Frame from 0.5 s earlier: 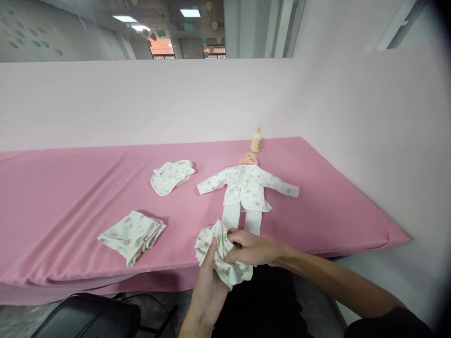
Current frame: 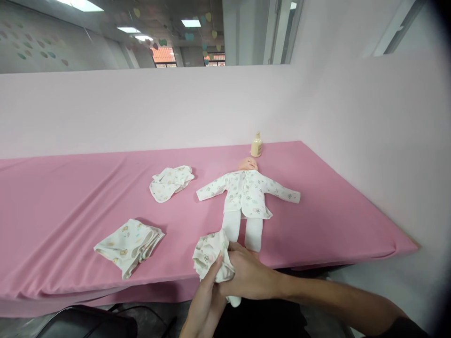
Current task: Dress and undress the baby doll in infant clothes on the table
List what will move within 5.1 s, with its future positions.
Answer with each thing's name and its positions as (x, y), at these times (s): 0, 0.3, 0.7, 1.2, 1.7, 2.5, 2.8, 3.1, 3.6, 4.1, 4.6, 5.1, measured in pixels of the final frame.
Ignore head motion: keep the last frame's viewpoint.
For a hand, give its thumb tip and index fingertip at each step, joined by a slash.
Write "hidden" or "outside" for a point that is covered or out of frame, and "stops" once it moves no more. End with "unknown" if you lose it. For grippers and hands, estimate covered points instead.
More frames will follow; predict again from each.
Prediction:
white patterned baby pants: (214, 258) (215, 255) (222, 252) (228, 246) (224, 254) (226, 255) (238, 259) (237, 263) (242, 267) (255, 265) (259, 271) (256, 254)
left hand: (224, 255)/(226, 244) (224, 257)/(225, 241) (220, 272)/(223, 258) (223, 247)/(215, 237) (207, 273)/(193, 268) (222, 286)/(216, 287) (227, 238)/(234, 223) (219, 234)/(226, 225) (221, 236)/(225, 227) (222, 238)/(226, 228) (281, 247)/(276, 243) (269, 216)/(252, 221)

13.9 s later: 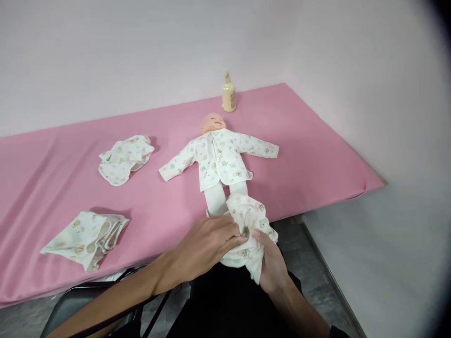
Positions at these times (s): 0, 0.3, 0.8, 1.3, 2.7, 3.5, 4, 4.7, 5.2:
white patterned baby pants: (249, 233) (248, 233) (240, 243) (238, 239) (246, 230) (259, 221) (261, 219) (259, 215) (257, 217)
left hand: (243, 238)/(237, 246) (230, 225)/(221, 229) (239, 203)/(247, 203) (238, 204)/(255, 199) (244, 203)/(259, 195) (258, 230)/(258, 218) (255, 224)/(261, 204) (254, 226)/(256, 206) (251, 222)/(256, 213)
right hand: (251, 229)/(241, 214) (251, 229)/(245, 230) (243, 259)/(243, 270) (233, 262)/(233, 258) (266, 212)/(256, 202) (260, 222)/(254, 209) (260, 223)/(255, 207) (260, 240)/(261, 211) (265, 250)/(261, 227)

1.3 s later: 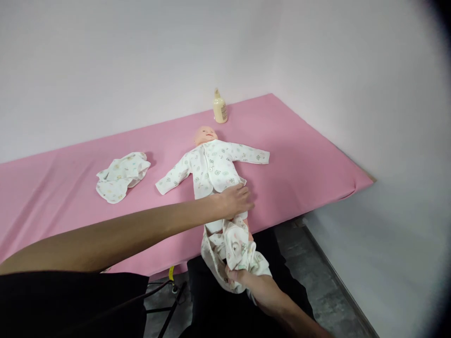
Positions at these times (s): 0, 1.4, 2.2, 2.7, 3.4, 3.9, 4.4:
white patterned baby pants: (235, 248) (242, 238) (253, 227) (255, 225) (253, 222) (251, 223) (245, 223)
left hand: (234, 212)/(250, 206) (238, 211)/(252, 202) (252, 237)/(252, 225) (250, 231)/(255, 210) (249, 233)/(250, 213) (245, 229)/(250, 220) (246, 220)/(247, 222)
right hand: (230, 272)/(230, 268) (259, 218)/(249, 209) (253, 229)/(248, 216) (253, 230)/(248, 214) (254, 246)/(255, 218) (261, 256)/(255, 233) (267, 231)/(263, 224)

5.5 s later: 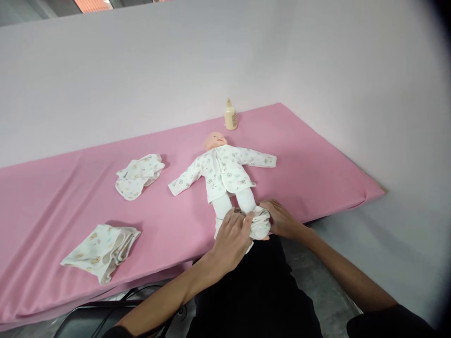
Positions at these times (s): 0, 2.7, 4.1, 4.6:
white patterned baby pants: (255, 224) (244, 224) (245, 225) (245, 221)
left hand: (247, 236)/(256, 215) (196, 163)/(203, 159) (203, 166)/(204, 163) (200, 161)/(208, 158)
right hand: (262, 225)/(257, 212) (203, 151)/(207, 152) (228, 183)/(237, 187) (206, 192)/(215, 194)

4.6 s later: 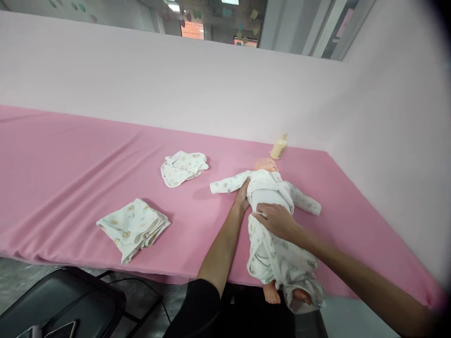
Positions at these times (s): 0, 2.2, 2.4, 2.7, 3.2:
white patterned baby pants: (280, 260) (270, 244) stops
right hand: (255, 212)/(261, 218) (289, 203)/(283, 196) (295, 205)/(290, 200) (274, 195)/(275, 197) (255, 193)/(259, 197)

